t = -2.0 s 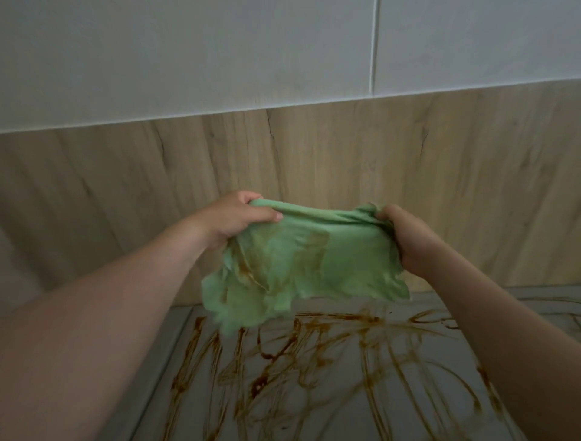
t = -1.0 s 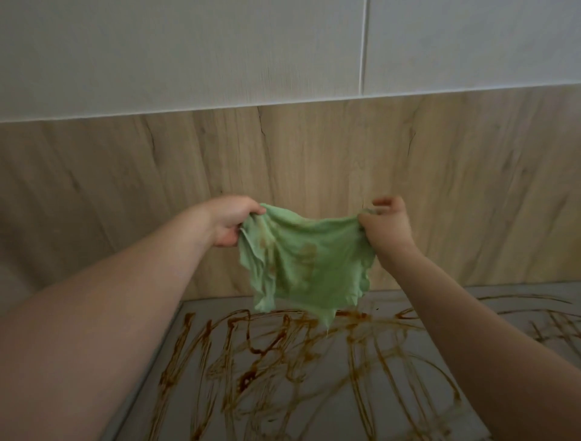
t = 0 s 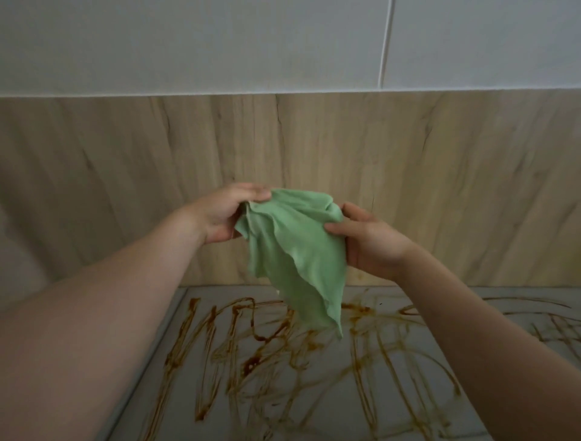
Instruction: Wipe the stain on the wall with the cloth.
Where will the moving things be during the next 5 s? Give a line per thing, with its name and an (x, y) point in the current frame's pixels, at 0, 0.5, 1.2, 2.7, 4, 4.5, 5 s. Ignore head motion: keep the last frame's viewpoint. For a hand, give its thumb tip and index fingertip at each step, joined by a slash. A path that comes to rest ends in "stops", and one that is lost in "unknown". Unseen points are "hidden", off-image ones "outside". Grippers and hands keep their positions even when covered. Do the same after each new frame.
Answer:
green cloth: (298, 249) (298, 269) (309, 212) (344, 218) (363, 274) (346, 266) (328, 257)
left hand: (268, 192)/(278, 199) (277, 263)/(273, 262) (282, 192)/(286, 188) (305, 190)/(320, 170) stops
right hand: (322, 225)/(316, 214) (328, 266)/(323, 252) (349, 164)/(320, 184) (339, 219)/(342, 202) (360, 262)/(372, 274) unknown

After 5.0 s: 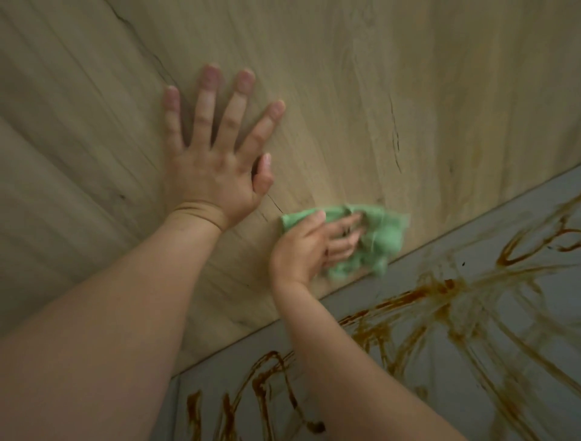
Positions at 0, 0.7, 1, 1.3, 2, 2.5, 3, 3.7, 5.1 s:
green cloth: (356, 238) (454, 203) (460, 176) outside outside outside outside (412, 82) outside
left hand: (265, 149)/(271, 96) (258, 145)/(269, 95) (259, 145)/(269, 92) (257, 145)/(261, 94) (229, 63)/outside outside outside outside (427, 36)/outside
right hand: (324, 216)/(358, 219) (416, 193)/(445, 185) (447, 153)/(477, 156) (289, 52)/outside outside outside outside (382, 128)/(378, 98) (553, 32)/outside

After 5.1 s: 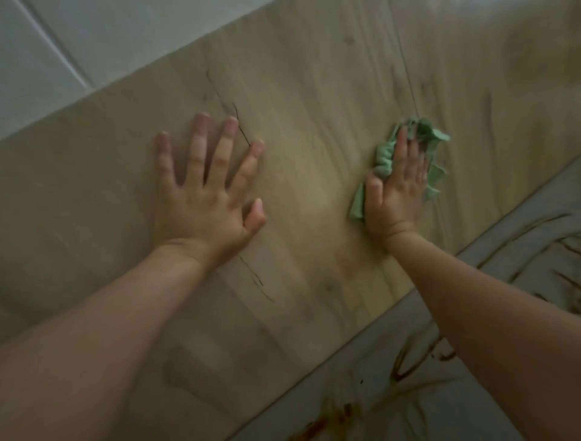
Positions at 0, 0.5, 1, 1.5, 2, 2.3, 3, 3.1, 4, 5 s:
green cloth: (404, 164) (320, 237) (323, 304) (376, 294) (399, 275) (420, 261) (307, 90) (324, 95) outside hidden
left hand: (255, 197)/(254, 141) (256, 194)/(254, 139) (258, 194)/(257, 136) (258, 194)/(254, 135) (257, 193)/(254, 135) (258, 193)/(248, 135) (256, 194)/(248, 131) (256, 195)/(245, 138) (219, 84)/(194, 41) outside/(187, 24)
right hand: (370, 173)/(402, 132) (289, 258)/(302, 209) (314, 289)/(352, 280) (371, 281)/(401, 283) (402, 257)/(430, 258) (426, 239)/(452, 239) (275, 112)/(293, 50) (295, 118)/(310, 57) outside unknown

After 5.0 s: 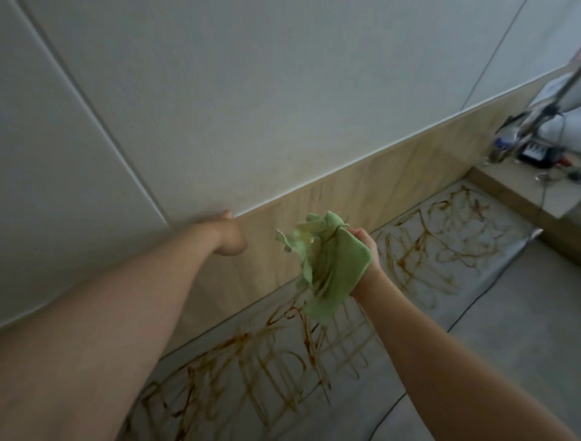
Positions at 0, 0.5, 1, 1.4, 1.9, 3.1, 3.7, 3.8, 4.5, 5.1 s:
green cloth: (329, 260) (288, 243) (305, 200) (473, 99) (384, 238) (326, 199) (350, 199) (328, 211) (331, 230) (316, 259)
left hand: (241, 237)/(234, 227) (301, 251)/(292, 228) (320, 95)/(338, 92) outside/(464, 5) (335, 166)/(327, 164) (343, 162)/(364, 150) (343, 162)/(364, 151) (342, 162)/(363, 152) (336, 200)/(354, 179) (332, 208)/(357, 179)
right hand: (343, 232)/(330, 233) (298, 198)/(264, 210) (387, 123)/(348, 154) (547, 63)/(447, 89) (401, 219)/(376, 222) (311, 194)/(327, 183) (350, 189)/(361, 188) (320, 202)/(336, 199) (330, 223)/(339, 222) (327, 251)/(329, 254)

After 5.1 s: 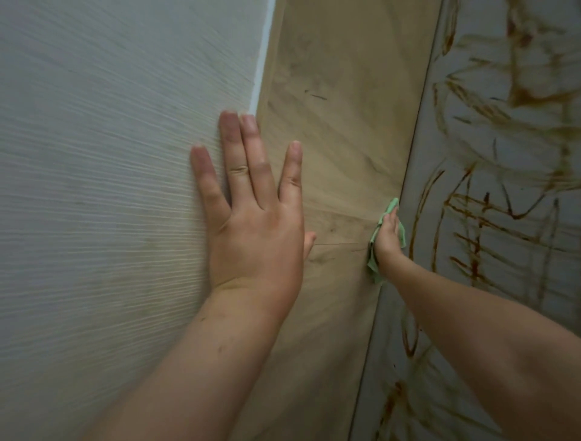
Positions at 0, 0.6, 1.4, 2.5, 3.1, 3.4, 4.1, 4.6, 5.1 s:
green cloth: (387, 238) (363, 238) (398, 172) (402, 164) (337, 14) (357, 43) (362, 16) outside outside
left hand: (323, 226)/(299, 134) (321, 222)/(294, 130) (321, 221)/(293, 134) (311, 223)/(284, 138) (305, 222)/(283, 147) (300, 231)/(279, 142) outside outside outside
right hand: (390, 215)/(396, 209) (357, 219)/(370, 196) (406, 150)/(405, 155) (406, 133)/(406, 141) (310, 33)/outside (337, 30)/outside (315, 55)/outside outside (307, 15)/outside

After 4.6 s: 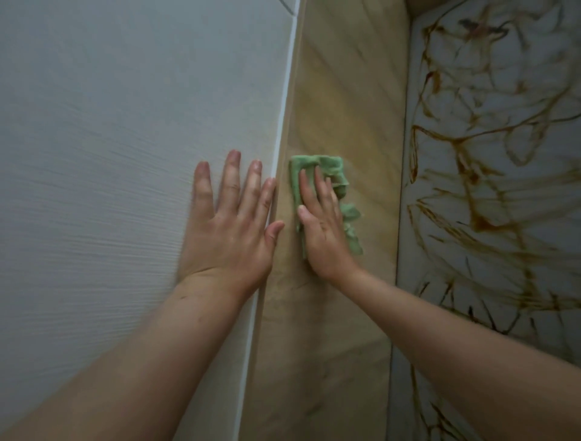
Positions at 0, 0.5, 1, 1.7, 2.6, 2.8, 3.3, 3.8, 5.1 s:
green cloth: (323, 195) (305, 218) (346, 250) (339, 250) (395, 249) (393, 243) (384, 203) (364, 172) (327, 106)
left hand: (284, 218)/(273, 166) (282, 214)/(270, 161) (284, 217)/(271, 165) (281, 215)/(267, 165) (324, 226)/(305, 169) (326, 226)/(307, 170) (326, 224)/(307, 167) (317, 175)/(294, 101) (317, 141)/(281, 81)
right hand: (302, 207)/(303, 170) (288, 248)/(283, 207) (335, 233)/(346, 213) (321, 242)/(331, 213) (391, 236)/(395, 226) (390, 228)/(395, 220) (379, 191)/(385, 177) (350, 173)/(354, 149) (314, 127)/(308, 96)

